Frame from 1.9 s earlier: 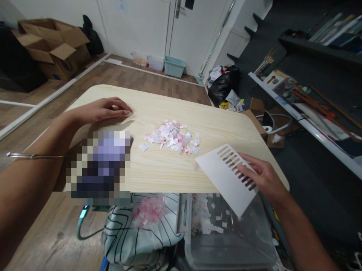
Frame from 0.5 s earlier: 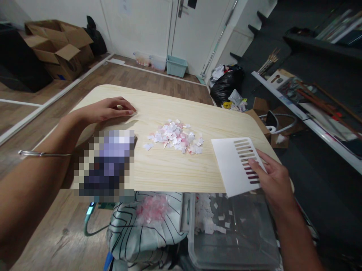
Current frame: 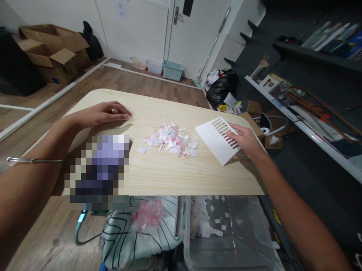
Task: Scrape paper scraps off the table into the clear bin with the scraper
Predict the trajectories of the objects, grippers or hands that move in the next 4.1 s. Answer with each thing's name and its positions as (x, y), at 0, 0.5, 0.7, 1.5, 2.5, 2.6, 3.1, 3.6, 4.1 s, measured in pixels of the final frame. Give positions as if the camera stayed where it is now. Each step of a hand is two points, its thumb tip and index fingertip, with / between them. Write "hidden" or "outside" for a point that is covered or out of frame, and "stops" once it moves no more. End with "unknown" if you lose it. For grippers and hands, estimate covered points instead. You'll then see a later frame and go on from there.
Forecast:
white slotted plastic scraper: (218, 140) (233, 159) (239, 172) (217, 214) (234, 174) (232, 183) (234, 178) (215, 198) (203, 208)
right hand: (220, 131)/(221, 124) (233, 148)/(231, 141) (239, 158)/(238, 150) (226, 187)/(221, 177) (236, 162)/(236, 154) (235, 167)/(233, 159) (238, 166)/(237, 157) (222, 175)/(218, 167) (209, 185)/(205, 174)

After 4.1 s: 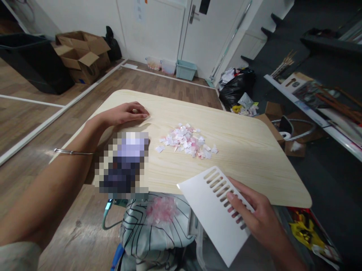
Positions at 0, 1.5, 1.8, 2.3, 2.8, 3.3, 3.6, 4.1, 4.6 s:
white slotted plastic scraper: (217, 212) (258, 196) (248, 180) (259, 202) (259, 186) (251, 180) (244, 175) (241, 172) (242, 181)
right hand: (224, 189)/(218, 177) (260, 177)/(257, 168) (253, 168)/(251, 156) (259, 184)/(254, 175) (260, 175)/(259, 164) (251, 164)/(246, 158) (244, 161)/(240, 155) (241, 159)/(237, 153) (242, 166)/(238, 160)

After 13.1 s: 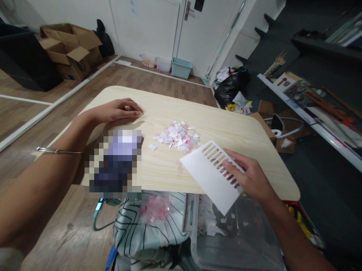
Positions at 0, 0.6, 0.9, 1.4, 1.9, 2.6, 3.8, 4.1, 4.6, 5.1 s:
white slotted plastic scraper: (213, 175) (221, 179) (208, 181) (201, 185) (184, 150) (245, 177) (232, 162) (245, 181) (243, 178) (245, 186)
right hand: (217, 160)/(212, 150) (226, 161)/(220, 151) (215, 165)/(207, 154) (209, 166)/(199, 155) (192, 136)/(182, 126) (243, 163)/(236, 157) (232, 150)/(228, 143) (239, 164)/(232, 157) (240, 164)/(233, 156) (244, 172)/(234, 164)

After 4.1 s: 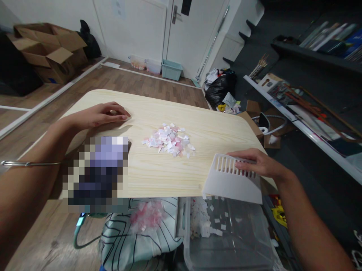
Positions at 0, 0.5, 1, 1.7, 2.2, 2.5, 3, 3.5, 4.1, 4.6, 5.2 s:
white slotted plastic scraper: (234, 179) (232, 176) (235, 184) (205, 201) (215, 178) (222, 179) (228, 188) (239, 181) (201, 155) (208, 151) (213, 163)
right hand: (228, 163)/(222, 157) (229, 163)/(222, 156) (233, 170)/(224, 163) (211, 179)/(205, 170) (218, 163)/(216, 153) (224, 164)/(221, 155) (226, 170)/(222, 166) (240, 162)/(233, 154) (201, 143)/(200, 136) (211, 139)/(211, 129) (216, 151)/(214, 140)

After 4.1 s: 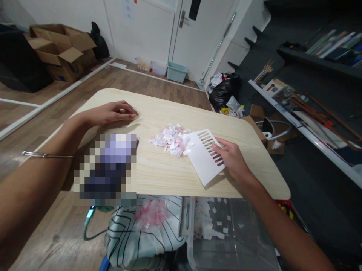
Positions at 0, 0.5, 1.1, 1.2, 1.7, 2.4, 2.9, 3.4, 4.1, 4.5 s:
white slotted plastic scraper: (205, 157) (213, 153) (218, 165) (217, 174) (208, 201) (207, 201) (208, 196) (207, 192) (202, 192) (201, 191)
right hand: (207, 145)/(205, 138) (217, 141)/(216, 132) (221, 153)/(219, 142) (221, 159)/(217, 148) (214, 176)/(208, 166) (211, 177)/(205, 168) (212, 172)/(206, 164) (211, 172)/(206, 162) (207, 174)/(200, 165) (206, 175)/(199, 164)

